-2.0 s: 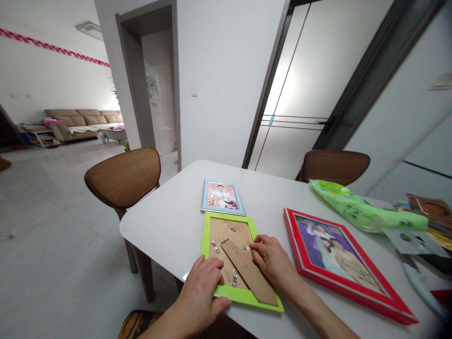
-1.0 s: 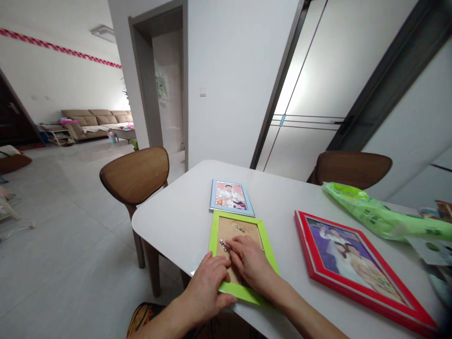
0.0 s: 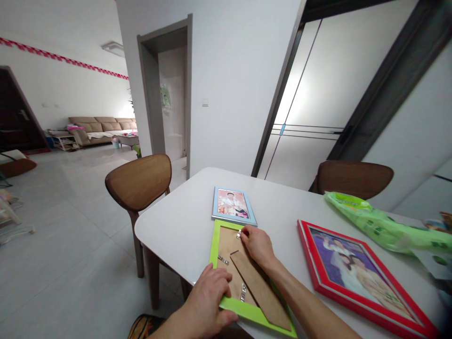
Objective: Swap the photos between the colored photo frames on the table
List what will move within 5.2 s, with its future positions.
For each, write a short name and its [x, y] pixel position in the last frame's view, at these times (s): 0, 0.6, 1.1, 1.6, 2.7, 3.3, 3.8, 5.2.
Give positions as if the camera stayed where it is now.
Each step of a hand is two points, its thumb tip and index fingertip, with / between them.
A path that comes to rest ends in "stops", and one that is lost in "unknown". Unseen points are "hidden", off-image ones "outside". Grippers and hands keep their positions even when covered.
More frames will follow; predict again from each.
green photo frame: [244, 273] [241, 272] [248, 266] [337, 258] [357, 268] stops
light blue photo frame: [233, 205] [233, 205] [233, 205] [233, 205] [239, 221] [237, 239] [232, 254] [239, 263]
brown backing board with stand: hidden hidden hidden hidden hidden hidden [234, 250] [239, 262]
portrait photo with cream paper insert: [233, 204] [233, 204] [233, 204] [233, 204] [239, 219] [232, 233] hidden hidden
left hand: [235, 325]/[232, 301] [236, 324]/[234, 302] [256, 322]/[252, 298] [341, 280]/[307, 235] [252, 272]/[248, 242] [229, 275]/[235, 263] [216, 281]/[204, 251] [226, 303]/[229, 291]
right hand: [242, 233]/[241, 236] [237, 230]/[236, 233] [294, 245]/[286, 239] [371, 257]/[366, 239] [279, 259]/[274, 242] [273, 252]/[270, 236] [240, 274]/[234, 254] [222, 245]/[222, 247]

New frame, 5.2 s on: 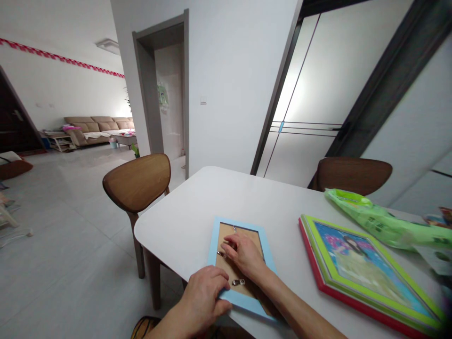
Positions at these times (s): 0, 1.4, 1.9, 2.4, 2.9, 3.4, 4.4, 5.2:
light blue photo frame: [242, 265] [246, 270] [245, 266] [254, 282] [252, 264] [260, 262] [252, 258] [252, 258]
brown backing board with stand: [242, 264] [246, 267] [243, 261] [223, 244] [188, 248] [183, 246] stops
portrait photo with cream paper insert: hidden hidden hidden hidden [249, 261] [243, 240] [205, 259] [235, 240]
left hand: [229, 306]/[232, 294] [230, 309]/[230, 295] [233, 307]/[238, 287] [206, 245]/[204, 243] [174, 247]/[173, 235] [246, 273]/[256, 250] [210, 311]/[215, 266] [216, 248]/[216, 235]
right hand: [223, 246]/[224, 247] [263, 256]/[254, 251] [252, 272]/[247, 254] [256, 251]/[253, 238] [275, 257]/[273, 241] [272, 247]/[276, 230] [226, 252]/[226, 237] unknown

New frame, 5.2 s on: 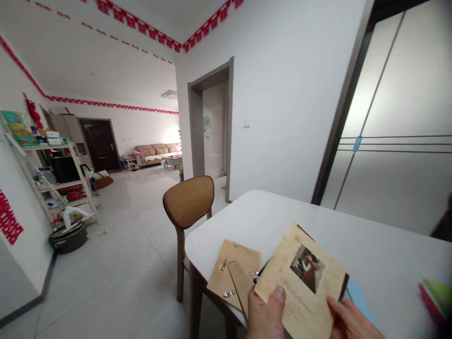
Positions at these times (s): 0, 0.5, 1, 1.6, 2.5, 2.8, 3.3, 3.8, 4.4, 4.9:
light blue photo frame: [357, 299] [336, 324] [336, 322] [336, 310] [336, 310] [330, 315] [328, 317] [326, 315] [324, 312] [321, 313]
brown backing board with stand: [234, 273] [234, 273] [234, 273] [234, 273] [300, 301] [321, 314] [320, 319] [319, 315] stops
portrait photo with cream paper insert: [302, 282] [335, 322] [325, 315] [319, 312] [335, 291] hidden hidden hidden hidden hidden
left hand: [279, 285]/[276, 270] [292, 338]/[291, 311] outside/[298, 331] outside/[302, 333] [289, 335]/[293, 317] outside outside outside outside outside

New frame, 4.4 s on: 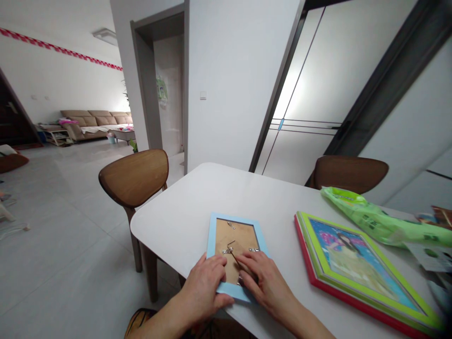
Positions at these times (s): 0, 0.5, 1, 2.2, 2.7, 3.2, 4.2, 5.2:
green photo frame: [352, 262] [352, 262] [352, 262] [352, 262] [352, 262] [352, 262] [231, 223] [235, 205]
light blue photo frame: [239, 255] [238, 256] [239, 264] [304, 260] [439, 269] [401, 262] [233, 198] [233, 194]
red photo frame: [350, 300] [350, 300] [350, 300] [350, 300] [350, 300] [350, 300] [231, 228] [238, 230]
brown backing board with stand: [238, 252] [238, 253] [239, 263] [273, 216] hidden hidden hidden hidden
portrait photo with cream paper insert: hidden hidden hidden hidden [418, 257] [386, 253] [233, 197] [239, 192]
left hand: [231, 305]/[228, 284] [233, 308]/[227, 287] [230, 310]/[227, 289] [306, 284]/[286, 270] [382, 267]/[361, 240] [353, 261]/[340, 245] [209, 201]/[208, 198] [219, 169]/[238, 203]
right hand: [241, 271]/[232, 262] [220, 250]/[218, 255] [231, 225]/[231, 228] [270, 257]/[251, 251] outside/[437, 269] [433, 278]/[420, 279] [259, 204]/[258, 202] [270, 175]/[264, 208]

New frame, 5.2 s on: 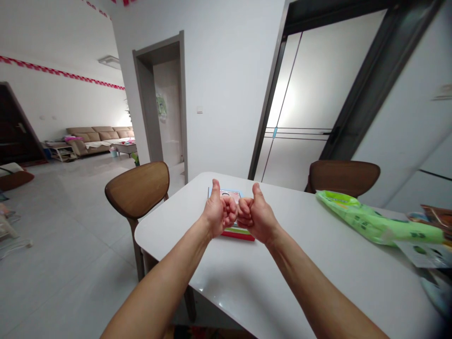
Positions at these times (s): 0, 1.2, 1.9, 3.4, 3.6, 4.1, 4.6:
light blue photo frame: [225, 200] [239, 290] [241, 291] [240, 283] [243, 275] [247, 280] [246, 269]
brown backing board with stand: hidden [238, 286] [240, 288] [239, 279] [241, 271] [242, 260] [189, 254]
left hand: [212, 179]/[229, 207] outside/[264, 323] outside/[268, 328] unknown
right hand: [255, 183]/[252, 211] [268, 271]/[269, 252] [264, 271]/[257, 264] [242, 310]/[240, 304] [247, 287]/[240, 268] [250, 267]/[242, 254] [266, 258]/[267, 245]

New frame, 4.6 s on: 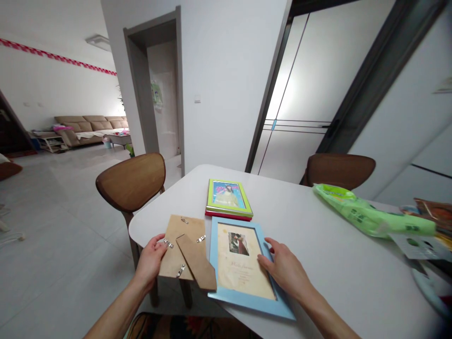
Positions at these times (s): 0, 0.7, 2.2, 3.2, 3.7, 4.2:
light blue photo frame: [244, 264] [254, 264] [252, 269] stops
brown backing board with stand: [186, 250] [182, 248] [182, 248] [182, 248] [186, 237] [253, 267]
portrait photo with cream paper insert: [242, 261] [246, 252] [230, 251] [250, 268] stops
left hand: [171, 242]/[168, 236] [267, 296]/[273, 259] [223, 251]/[226, 236] [228, 332]/[236, 284] [179, 258]/[183, 250] [247, 301]/[254, 291]
right hand: [264, 252]/[265, 239] [270, 244]/[270, 230] [245, 242]/[238, 236] [258, 249]/[262, 236] [195, 263]/[195, 244] [284, 309]/[275, 283]

